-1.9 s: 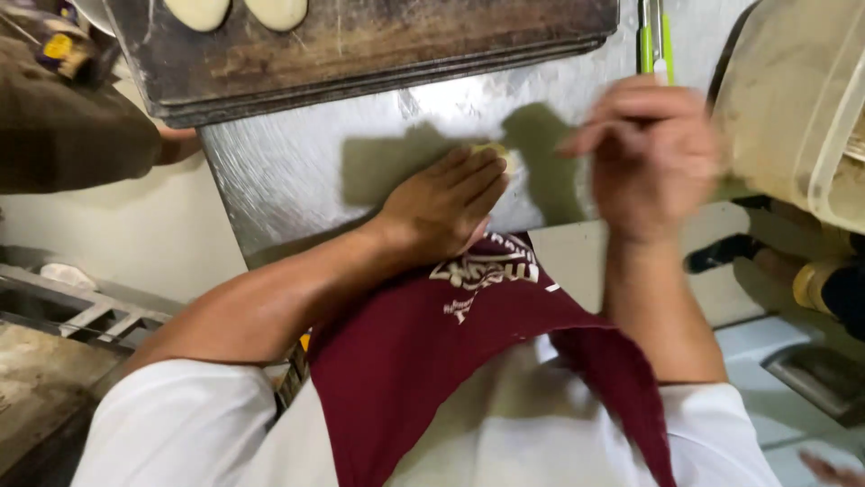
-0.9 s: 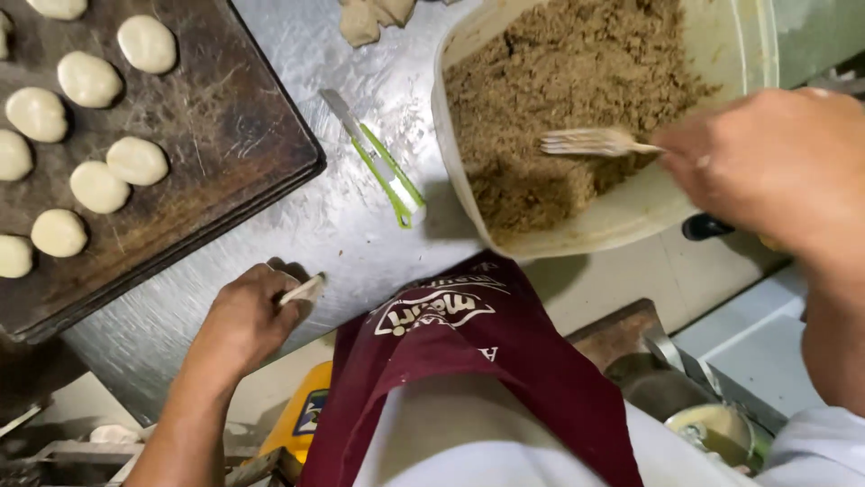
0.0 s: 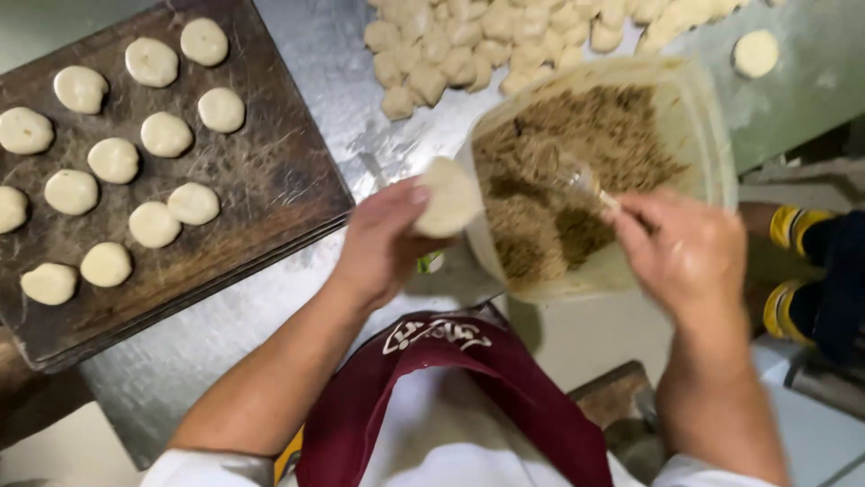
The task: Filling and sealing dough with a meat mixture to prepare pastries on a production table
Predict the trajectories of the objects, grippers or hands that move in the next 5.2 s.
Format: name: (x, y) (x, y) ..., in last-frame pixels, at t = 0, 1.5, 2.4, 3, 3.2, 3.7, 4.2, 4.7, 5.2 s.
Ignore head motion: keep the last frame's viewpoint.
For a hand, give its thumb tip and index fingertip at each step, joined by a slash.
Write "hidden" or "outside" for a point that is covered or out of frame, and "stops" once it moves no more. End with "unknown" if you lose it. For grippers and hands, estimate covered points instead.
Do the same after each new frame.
metal fork: (592, 189) (543, 214) stops
round dough piece: (446, 198) (346, 293) (331, 286) (267, 192) (283, 180) (269, 167) (265, 179) stops
left hand: (423, 197)/(437, 182) (355, 304)/(346, 282) (321, 292)/(321, 260) (208, 209)/(185, 186) (206, 202)/(212, 183) (283, 254)/(245, 197) (205, 149)/(172, 106) (166, 82)/(151, 46) (129, 64)/(83, 12)
right hand: (605, 206)/(615, 201) (361, 281)/(352, 275) (347, 283)/(320, 263) (272, 194)/(272, 178) (283, 175)/(285, 160) (277, 224)/(267, 176) (191, 145)/(199, 91) (186, 60)/(190, 29) (177, 41)/(186, 23)

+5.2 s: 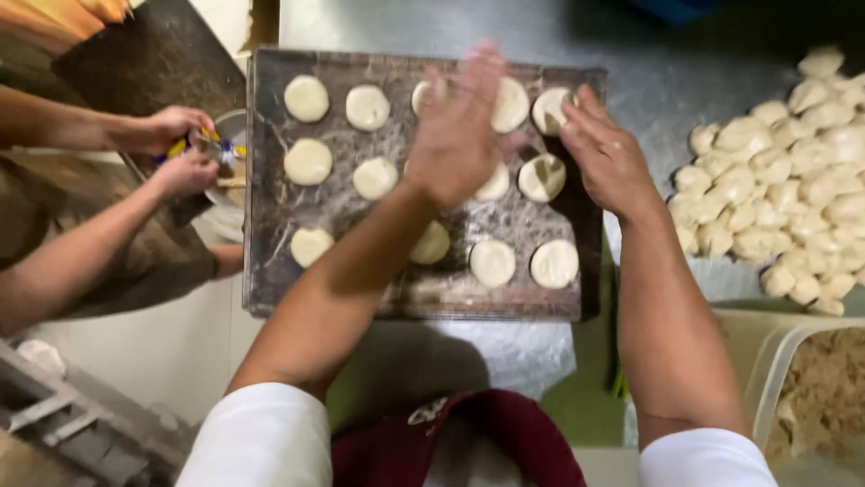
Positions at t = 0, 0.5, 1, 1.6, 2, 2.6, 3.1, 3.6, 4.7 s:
green utility knife: (620, 372) (620, 372) (620, 372) (620, 372) (620, 372) (620, 372) (620, 372) (627, 313) (626, 348)
left hand: (526, 128)/(502, 60) (429, 75)/(431, 75) (405, 142)/(386, 91) (408, 233)/(399, 170) (347, 197)/(335, 145) (358, 124)/(339, 72) (348, 284)/(339, 228) (427, 311)/(406, 243) (453, 146)/(446, 132)
right hand: (567, 125)/(563, 103) (468, 214)/(460, 190) (377, 211)/(400, 151) (400, 275)/(421, 226) (343, 280)/(358, 230) (341, 290)/(369, 242) (519, 334)/(515, 315) (622, 346)/(632, 326) (614, 379)/(625, 344)

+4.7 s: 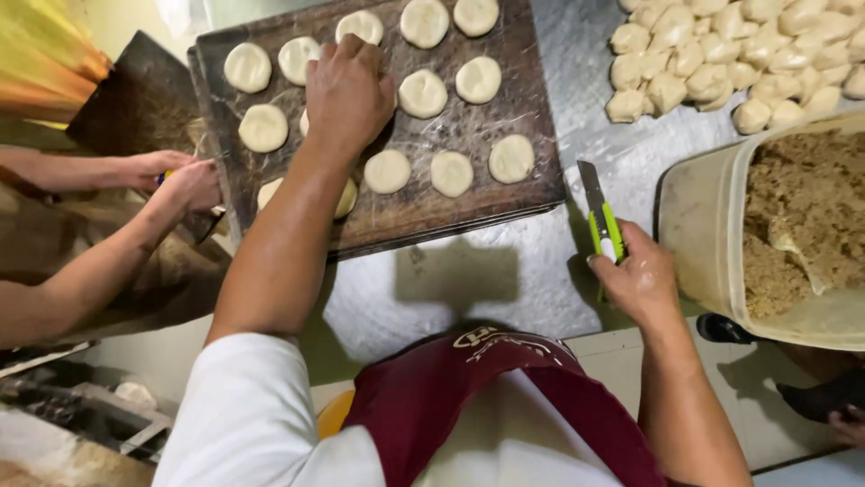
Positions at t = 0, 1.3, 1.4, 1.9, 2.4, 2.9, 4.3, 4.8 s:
green utility knife: (603, 223) (567, 283) (530, 279) (260, 228) (245, 237) (228, 219) (378, 240) (495, 274)
left hand: (382, 72)/(375, 63) (369, 213)/(327, 168) (378, 222)/(347, 178) (298, 222)/(277, 185) (268, 226)/(242, 207) (290, 231)/(262, 205) (426, 304)/(431, 308) (427, 234)/(409, 207)
right hand: (599, 256)/(606, 222) (575, 261)/(564, 235) (546, 261)/(535, 231) (341, 234)/(319, 180) (325, 243)/(300, 196) (311, 225)/(291, 186) (423, 256)/(436, 194) (493, 248)/(499, 185)

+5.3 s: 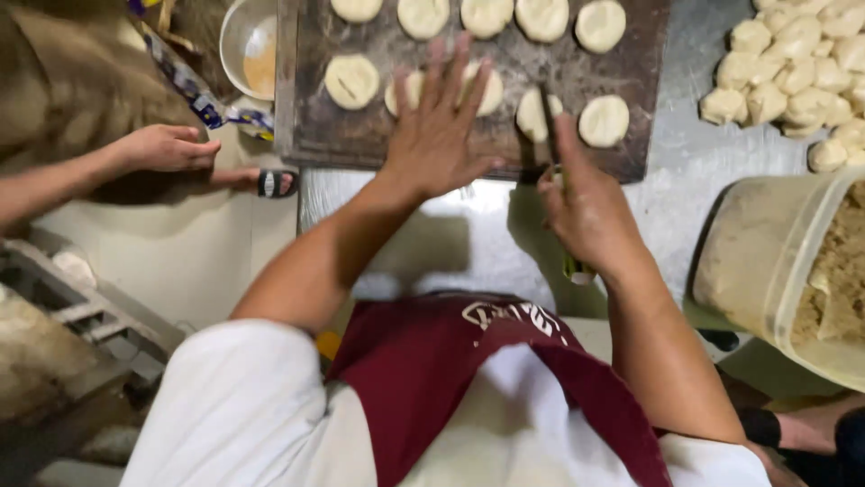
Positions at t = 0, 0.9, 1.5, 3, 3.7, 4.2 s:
green utility knife: (560, 183) (542, 143) (561, 119) (648, 326) outside outside
left hand: (499, 148)/(482, 57) (486, 141)/(489, 95) (544, 165)/(544, 110) (573, 312)/(588, 304) (647, 407)/(676, 379) (692, 434)/(730, 402)
right hand: (548, 182)/(561, 110) (543, 186)/(543, 122) (575, 185)/(573, 122) (631, 354)/(683, 297) outside outside

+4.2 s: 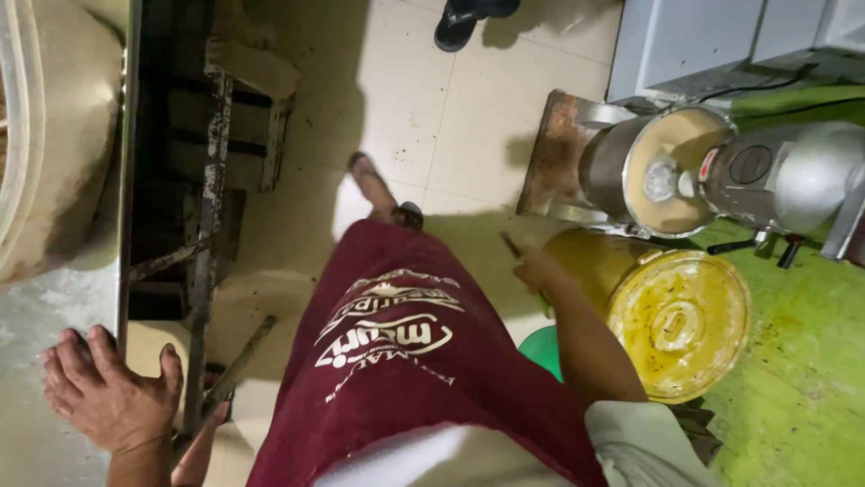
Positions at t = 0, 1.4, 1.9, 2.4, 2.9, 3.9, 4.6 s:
green utility knife: (524, 268) (501, 234) (506, 237) (411, 277) outside outside outside
left hand: (164, 349)/(92, 327) (154, 327)/(87, 302) (157, 336)/(87, 310) (228, 371)/(220, 338) outside outside outside
right hand: (518, 271)/(511, 256) (494, 232)/(488, 221) (498, 234)/(490, 219) (420, 302)/(393, 269) outside outside outside

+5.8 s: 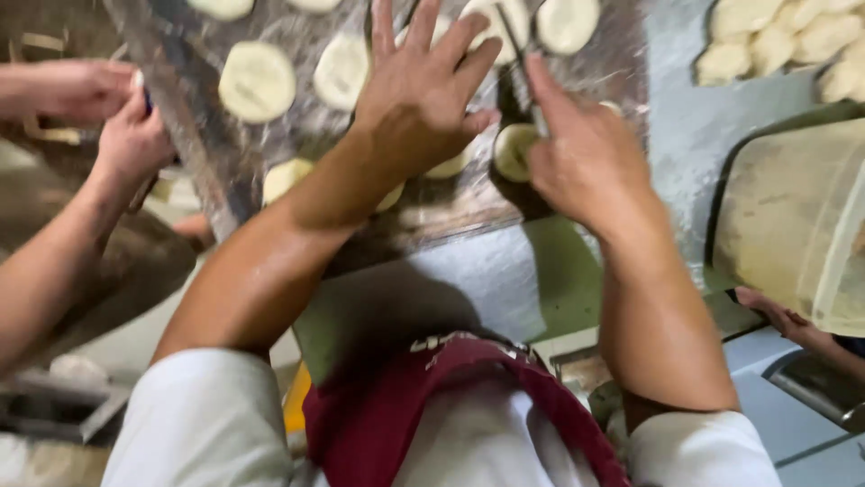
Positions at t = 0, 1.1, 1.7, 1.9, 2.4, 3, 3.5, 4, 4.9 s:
green utility knife: (527, 81) (532, 85) (288, 48) (279, 20) outside (475, 10) (544, 19) (600, 25) (690, 145)
left hand: (510, 110)/(492, 36) (396, 72)/outside (248, 64)/outside (266, 54)/outside (346, 57)/outside (420, 32)/outside (486, 18)/outside (535, 3)/outside (453, 24)/outside
right hand: (547, 144)/(535, 57) (546, 140)/(526, 44) (331, 108)/(272, 18) (339, 79)/outside (408, 67)/outside (494, 59)/outside (550, 38)/outside (613, 50)/outside (676, 182)/(703, 112)

